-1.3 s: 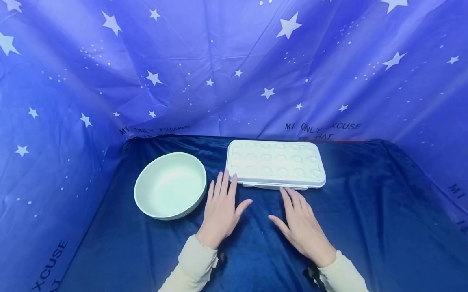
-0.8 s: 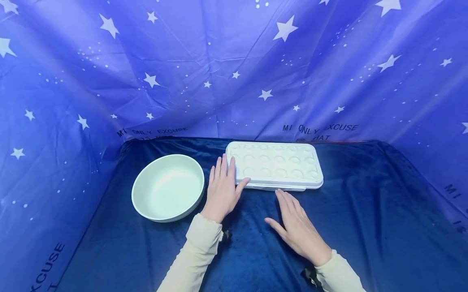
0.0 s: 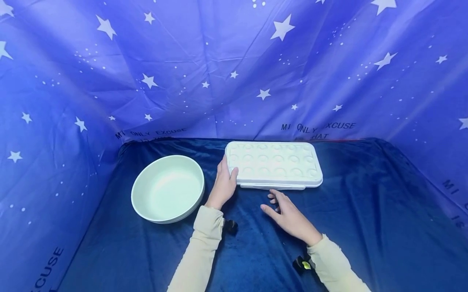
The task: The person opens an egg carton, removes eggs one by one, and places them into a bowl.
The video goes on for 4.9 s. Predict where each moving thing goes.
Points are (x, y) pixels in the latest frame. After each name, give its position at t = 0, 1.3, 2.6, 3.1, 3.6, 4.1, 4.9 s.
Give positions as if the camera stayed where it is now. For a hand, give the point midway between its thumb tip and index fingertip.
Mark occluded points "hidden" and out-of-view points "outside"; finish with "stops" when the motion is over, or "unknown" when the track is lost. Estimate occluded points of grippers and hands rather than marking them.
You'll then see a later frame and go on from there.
white plastic egg carton with hinged lid: (273, 163) (273, 163) (276, 161) (276, 155) (275, 142) (272, 134) (268, 133)
left hand: (236, 161) (236, 161) (232, 159) (226, 162) (230, 168) stops
right hand: (272, 198) (275, 187) (278, 184) (281, 169) (285, 140) (285, 111) (277, 100)

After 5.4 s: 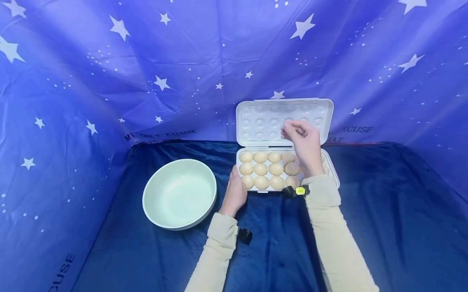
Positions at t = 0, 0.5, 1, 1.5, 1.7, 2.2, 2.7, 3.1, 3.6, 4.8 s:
beige egg: (248, 182) (248, 182) (248, 182) (248, 182) (248, 182) (244, 181) (244, 176) (220, 173) (197, 185) (182, 213)
left hand: (244, 173) (244, 172) (241, 163) (201, 172) (181, 175) (153, 183) (154, 186) stops
right hand: (291, 124) (278, 158) (261, 166) (249, 179) (248, 179) (248, 177) (246, 173) (221, 170) (196, 186) (208, 182)

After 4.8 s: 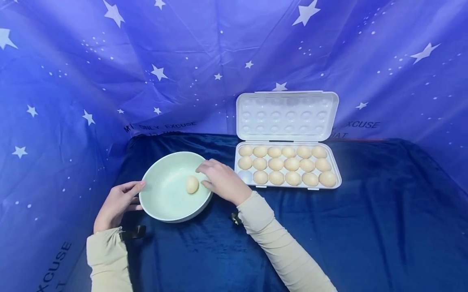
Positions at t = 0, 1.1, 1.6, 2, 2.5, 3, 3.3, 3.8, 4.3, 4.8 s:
beige egg: (245, 163) (243, 163) (242, 160) (229, 157) (194, 182) (193, 192) (193, 191) (194, 182) stops
right hand: (205, 176) (248, 162) (245, 160) (232, 160) (197, 185) (198, 191) (196, 189) (198, 173) (236, 149) (253, 152)

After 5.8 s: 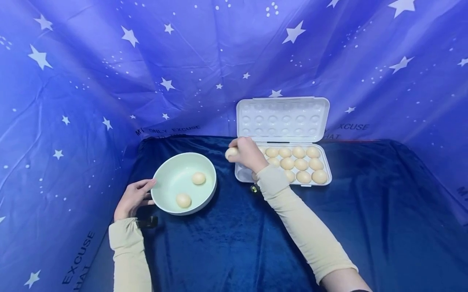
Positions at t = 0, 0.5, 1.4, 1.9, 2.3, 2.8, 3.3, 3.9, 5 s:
beige egg: (232, 153) (209, 169) (203, 183) stops
beige egg: (258, 176) (258, 176) (258, 176) (258, 176) (258, 176) (258, 175) (257, 175) (258, 173) (210, 177)
right hand: (235, 152) (211, 169) (207, 185) (204, 181) (219, 176) (248, 170) (261, 177) (262, 177) (213, 179)

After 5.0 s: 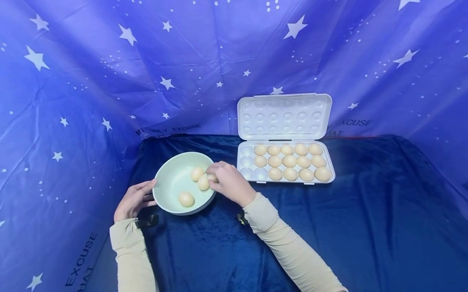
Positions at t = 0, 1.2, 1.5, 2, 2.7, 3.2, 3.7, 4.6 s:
beige egg: (212, 177) (201, 190) (201, 191) (196, 197) stops
right hand: (215, 179) (206, 195) (203, 192) (215, 179) (244, 165) (263, 161) (264, 162) (256, 156)

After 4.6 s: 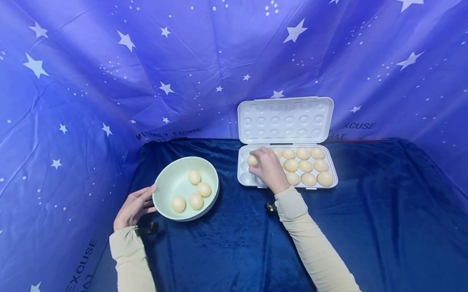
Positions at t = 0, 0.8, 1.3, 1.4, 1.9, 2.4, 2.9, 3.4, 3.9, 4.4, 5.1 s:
beige egg: (254, 161) (218, 174) (209, 179) (207, 182) (206, 184) (205, 182) stops
right hand: (257, 161) (220, 175) (212, 182) (210, 185) (211, 189) (208, 184) (210, 178) (227, 167) (252, 155) (267, 154) (268, 156)

